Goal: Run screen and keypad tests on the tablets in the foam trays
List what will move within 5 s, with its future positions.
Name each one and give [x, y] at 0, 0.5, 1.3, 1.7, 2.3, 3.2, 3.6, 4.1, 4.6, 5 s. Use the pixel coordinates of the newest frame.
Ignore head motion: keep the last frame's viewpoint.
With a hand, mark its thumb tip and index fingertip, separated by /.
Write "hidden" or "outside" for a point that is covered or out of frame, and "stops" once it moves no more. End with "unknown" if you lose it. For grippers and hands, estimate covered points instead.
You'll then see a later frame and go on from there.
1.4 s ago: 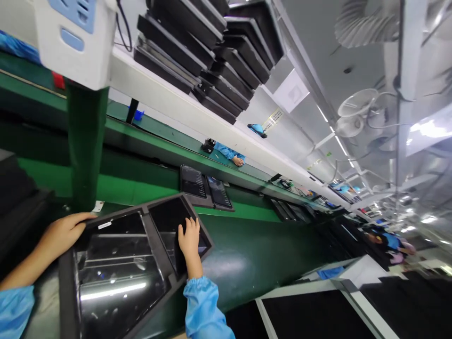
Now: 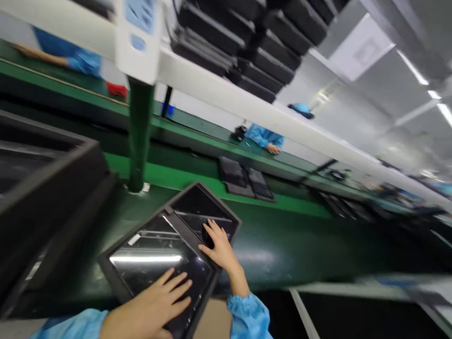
left hand: outside/[197, 302] outside/[190, 312] [133, 257]/[140, 242] [117, 256]/[127, 243] [161, 232]/[164, 221] [159, 236]/[163, 224] [163, 333]/[184, 311] outside/[194, 315] outside/[187, 318] [100, 308]/[115, 277]
right hand: [205, 246]/[205, 226] [217, 258]/[211, 234] [210, 241]/[211, 233] [216, 217]/[222, 214] [210, 208]/[213, 203] [199, 194]/[201, 191] [198, 195]/[200, 190] [197, 196]/[199, 190] [200, 196]/[200, 191] [216, 206]/[213, 203]

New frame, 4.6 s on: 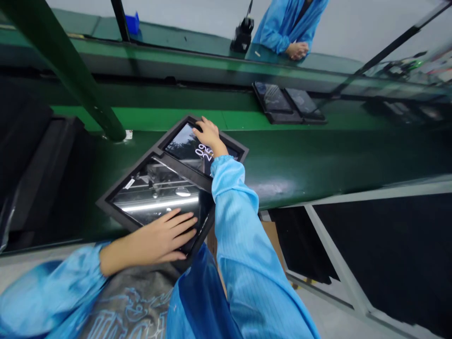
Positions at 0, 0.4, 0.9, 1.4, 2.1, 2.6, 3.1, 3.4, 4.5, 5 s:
left hand: [181, 256]/[194, 232] [114, 234]/[112, 213] [133, 221]/[133, 203] [164, 204]/[171, 198] [117, 193]/[119, 178] [127, 193]/[126, 177] [121, 191]/[128, 180] [121, 200]/[123, 183] [128, 188]/[131, 174] [141, 195]/[151, 187]
right hand: [193, 129]/[193, 124] [213, 133]/[209, 132] [211, 164]/[213, 160] [216, 154]/[214, 151] [208, 164]/[207, 159] [196, 165]/[193, 162] [220, 138]/[217, 139] [227, 167]/[243, 148] [206, 226]/[231, 209] [203, 227]/[231, 208]

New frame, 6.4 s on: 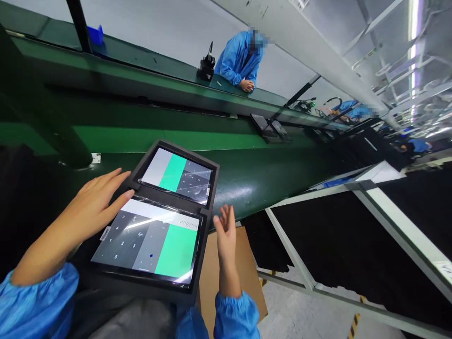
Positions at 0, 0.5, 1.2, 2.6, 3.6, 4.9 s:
left hand: [130, 190]/[129, 173] [153, 158]/[150, 156] [155, 158]/[154, 160] stops
right hand: [216, 214]/[230, 203] [195, 159]/[207, 149] [180, 160]/[186, 147] [187, 191]/[180, 189] [195, 160]/[200, 150] [190, 156]/[190, 148]

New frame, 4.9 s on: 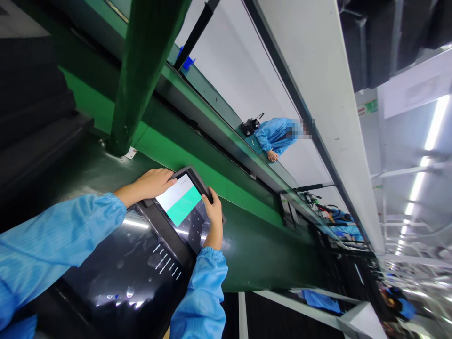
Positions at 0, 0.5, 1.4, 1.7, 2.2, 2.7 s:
black foam tray with two tablets: [155, 243] [156, 243] [158, 239] [158, 235] [153, 237] [145, 246]
left hand: [176, 184]/[173, 180] [176, 184]/[172, 180] [173, 182]/[172, 182] [173, 181]/[171, 178] [161, 197]/[164, 183] [72, 257]/[88, 219]
right hand: [204, 196]/[208, 188] [200, 194]/[209, 189] [201, 195]/[213, 190] [223, 210]/[226, 205] [197, 243]/[199, 232] [163, 218]/[165, 204]

